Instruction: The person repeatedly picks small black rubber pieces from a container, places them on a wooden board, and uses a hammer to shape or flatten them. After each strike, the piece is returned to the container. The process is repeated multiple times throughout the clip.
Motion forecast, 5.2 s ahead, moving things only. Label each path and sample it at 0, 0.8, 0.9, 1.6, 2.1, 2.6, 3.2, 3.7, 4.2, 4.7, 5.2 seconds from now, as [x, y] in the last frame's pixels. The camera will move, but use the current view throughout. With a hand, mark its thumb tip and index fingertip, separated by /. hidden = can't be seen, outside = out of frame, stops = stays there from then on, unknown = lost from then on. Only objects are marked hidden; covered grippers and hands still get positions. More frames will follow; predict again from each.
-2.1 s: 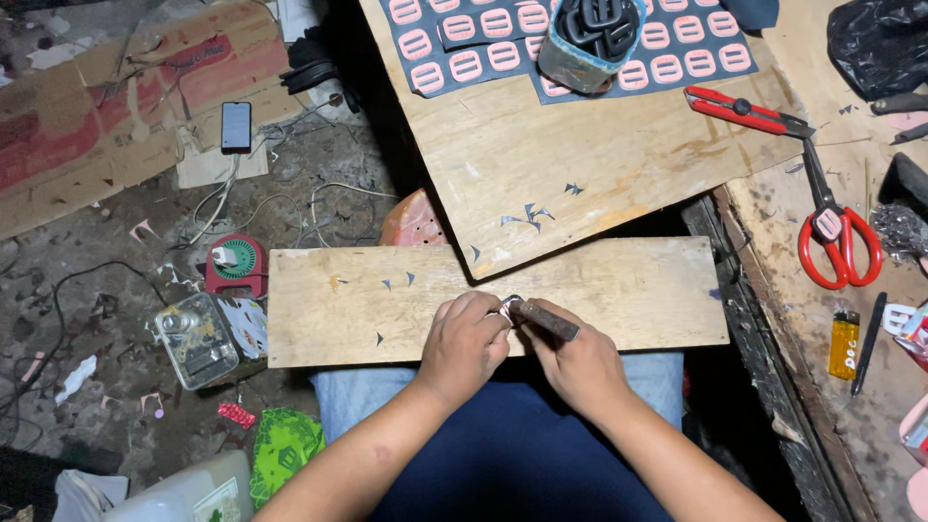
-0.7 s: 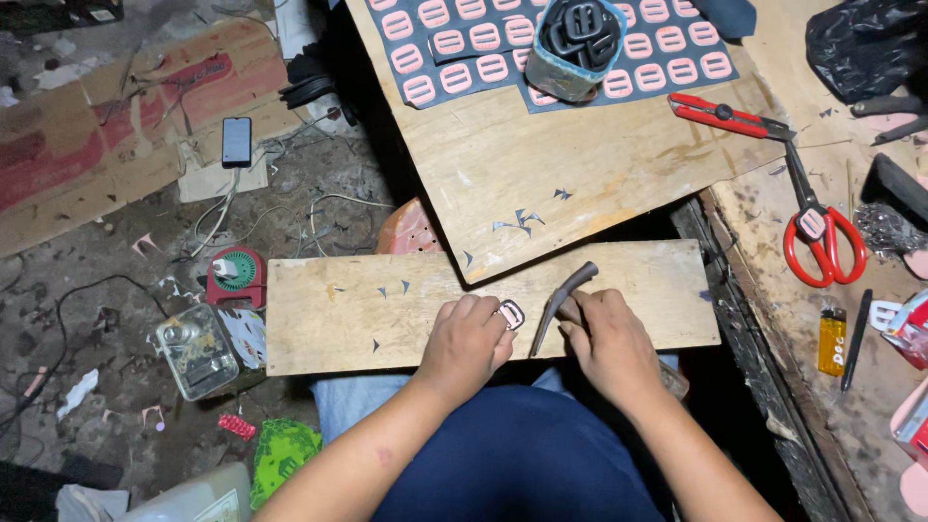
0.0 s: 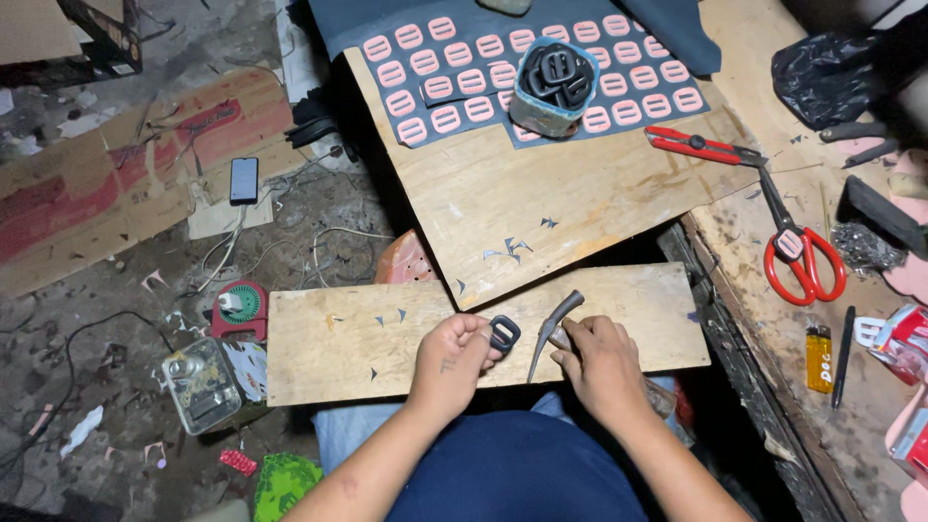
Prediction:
hammer with wooden handle: [587, 352] [588, 356] [588, 356] [588, 356] [588, 356] [588, 356] [588, 356] [588, 356] [584, 352] [598, 349] [564, 373]
black-covered pink buckle: [502, 335] [600, 116] [611, 72] hidden hidden hidden hidden hidden hidden hidden hidden
black-covered pink buckle: [789, 245] [789, 245] [789, 245] [789, 245] [789, 245] [789, 245] [786, 245] [598, 309] [493, 324] [494, 317] [507, 325]
left hand: [486, 330]/[495, 329] [511, 344]/[496, 331] [510, 345]/[495, 332] [508, 342]/[496, 331] [508, 340]/[495, 333] [504, 340]/[492, 332] [506, 338]/[494, 331] [521, 352]/[520, 332] [494, 333]/[495, 306] [479, 318]/[484, 308] [499, 335]/[498, 327]
right hand: [555, 352]/[563, 320] [610, 111]/[621, 108] [618, 65]/[631, 66] [652, 158]/[615, 161] outside/[702, 500] unknown

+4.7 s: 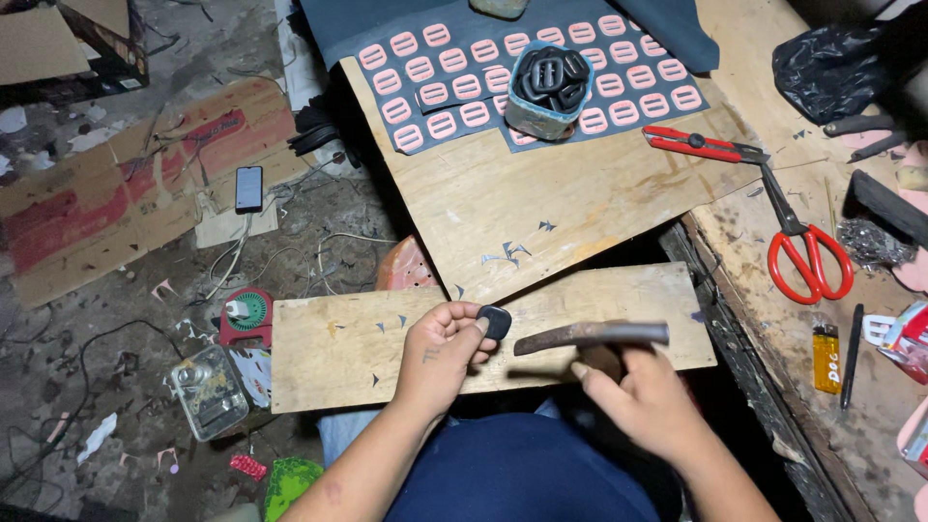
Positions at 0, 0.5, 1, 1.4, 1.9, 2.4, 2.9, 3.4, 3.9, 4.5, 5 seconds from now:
hammer with wooden handle: [599, 352] [562, 378] [566, 384] [576, 366] [577, 369] [566, 391] [561, 386] [583, 339] [542, 364] [549, 367] [540, 360]
black-covered pink buckle: [493, 322] [506, 330] [517, 353] [520, 336] [528, 368] [515, 345] [510, 356] [505, 345] stops
left hand: [479, 324]/[483, 313] [498, 340]/[497, 332] [500, 350]/[503, 349] [502, 349]/[501, 323] [516, 362]/[519, 353] [503, 351]/[505, 338] [492, 354]/[495, 351] [497, 371]/[501, 361] [495, 362]/[493, 349] [494, 363]/[494, 348] [496, 367]/[498, 359]
right hand: [580, 372]/[588, 345] [537, 389]/[534, 362] [532, 393]/[535, 370] [541, 359]/[555, 347] [541, 369]/[555, 357] [523, 394]/[535, 374] [518, 392]/[528, 379] [572, 360]/[580, 330] [540, 384]/[526, 340] [544, 386]/[535, 341] [531, 374]/[521, 332]

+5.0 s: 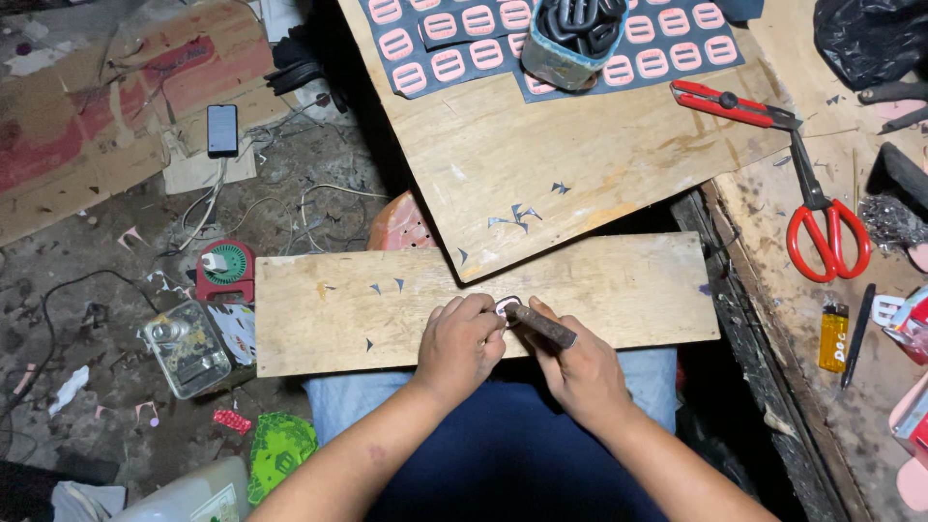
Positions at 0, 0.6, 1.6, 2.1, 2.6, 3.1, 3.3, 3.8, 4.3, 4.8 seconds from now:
hammer with wooden handle: [547, 332] [543, 324] [577, 382] [577, 365] [573, 373] [575, 390] [570, 390] [569, 393] [564, 391] [581, 371]
black-covered pink buckle: [508, 309] [505, 310] [506, 310] [524, 345] [530, 338] [516, 327] [516, 326] [528, 344] [521, 341] [518, 340]
left hand: [498, 336]/[500, 328] [504, 336]/[502, 328] [494, 311]/[499, 299] [509, 344]/[522, 330] [511, 340]/[518, 327] [503, 327]/[508, 319] [502, 327]/[507, 322] [507, 342]/[516, 336] [502, 348]/[518, 329] [508, 341]/[518, 325]
right hand: [535, 345]/[529, 302] [531, 336]/[530, 293] [552, 382]/[553, 352] [548, 382]/[544, 359] [543, 378]/[550, 367] [538, 391]/[551, 378] [534, 396]/[543, 384] [527, 390]/[546, 383] [522, 388]/[549, 389] [543, 375]/[556, 381]

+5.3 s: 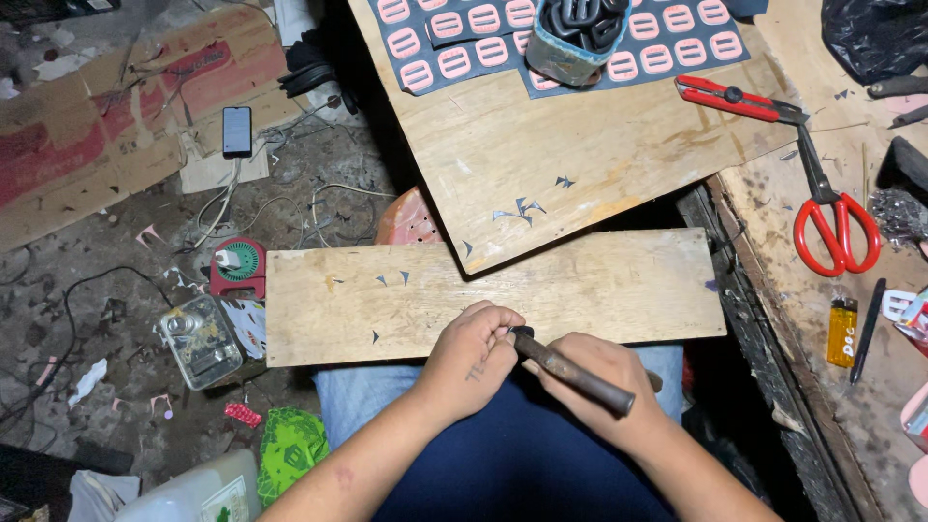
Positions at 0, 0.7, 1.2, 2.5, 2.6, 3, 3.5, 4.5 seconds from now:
hammer with wooden handle: [576, 374] [572, 371] [570, 382] [546, 347] [545, 342] [542, 334] [537, 328] [550, 317]
black-covered pink buckle: [519, 338] [508, 328] [514, 334] [500, 314] stops
left hand: [505, 341]/[517, 326] [508, 334]/[513, 319] [517, 342]/[526, 335] [488, 330]/[491, 309] [488, 330]/[491, 308] [487, 328]/[490, 308] [482, 327]/[490, 309] [495, 337]/[496, 328]
right hand: [538, 376]/[553, 372] [532, 372]/[550, 373] [532, 380]/[551, 373] [543, 366]/[526, 316] [546, 365]/[530, 316] [538, 356]/[531, 309] [541, 354]/[522, 312] [538, 338]/[528, 301]

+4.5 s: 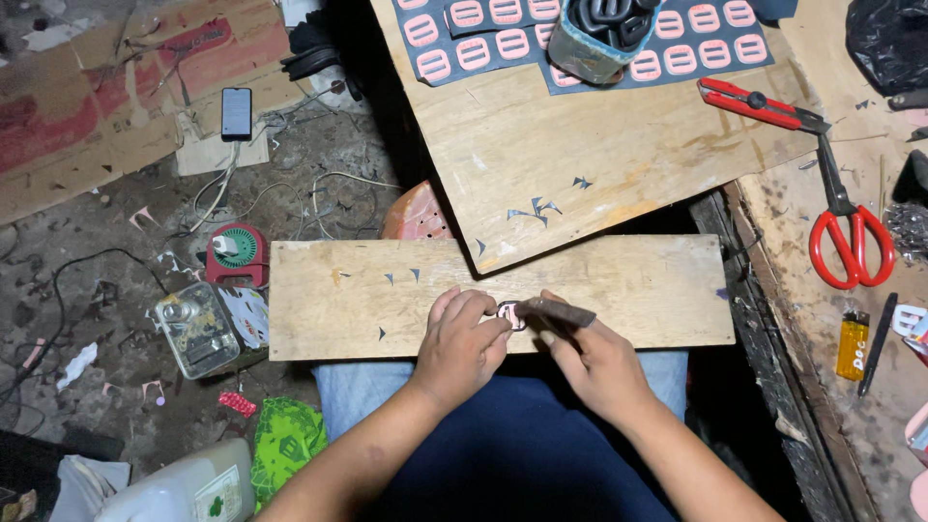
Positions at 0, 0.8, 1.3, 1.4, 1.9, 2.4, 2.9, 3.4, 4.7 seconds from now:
hammer with wooden handle: [563, 320] [561, 316] [601, 331] stops
black-covered pink buckle: [512, 315] [510, 315] [514, 314] [515, 305] [510, 299] [531, 328] [550, 285] [633, 14] hidden
left hand: [505, 338]/[507, 330] [505, 338]/[508, 329] [509, 334]/[510, 316] [503, 321]/[504, 304] [494, 303]/[503, 297] [512, 320]/[524, 311] [506, 322]/[498, 308] [512, 329]/[496, 310] [503, 319]/[490, 310]
right hand: [549, 341]/[541, 304] [546, 333]/[543, 288] [575, 333]/[580, 290] [578, 336]/[585, 296] [574, 333]/[580, 297] [553, 335]/[550, 312] [569, 283]/[559, 274] [651, 8]/[651, 1] [645, 162]/[710, 110]

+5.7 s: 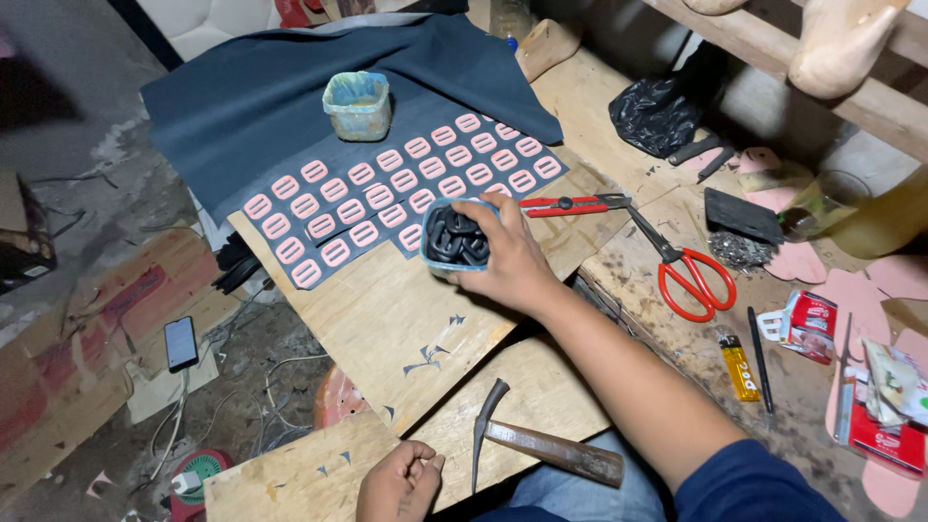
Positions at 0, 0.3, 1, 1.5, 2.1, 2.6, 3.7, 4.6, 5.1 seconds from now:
blue plastic tub of black buckles: [460, 241] [481, 257] stops
black plastic bag: [655, 116] [655, 116] [649, 115] [657, 111] [652, 217] [487, 418] [474, 432] [465, 447] [491, 443]
left hand: [438, 464]/[433, 466] [436, 465]/[430, 466] [441, 450]/[433, 448] [439, 440]/[432, 437] [439, 464]/[435, 460] [442, 428]/[406, 387] [406, 496]/[369, 451] [426, 515]/[388, 439] outside/[408, 448]
right hand: [452, 282]/[459, 206] [476, 303]/[489, 217] [602, 123]/[640, 82] [670, 56]/[672, 52] [734, 255]/[716, 203] [583, 459]/[541, 419] [501, 279]/[488, 217] [457, 462]/[437, 428] [475, 254]/[495, 211]

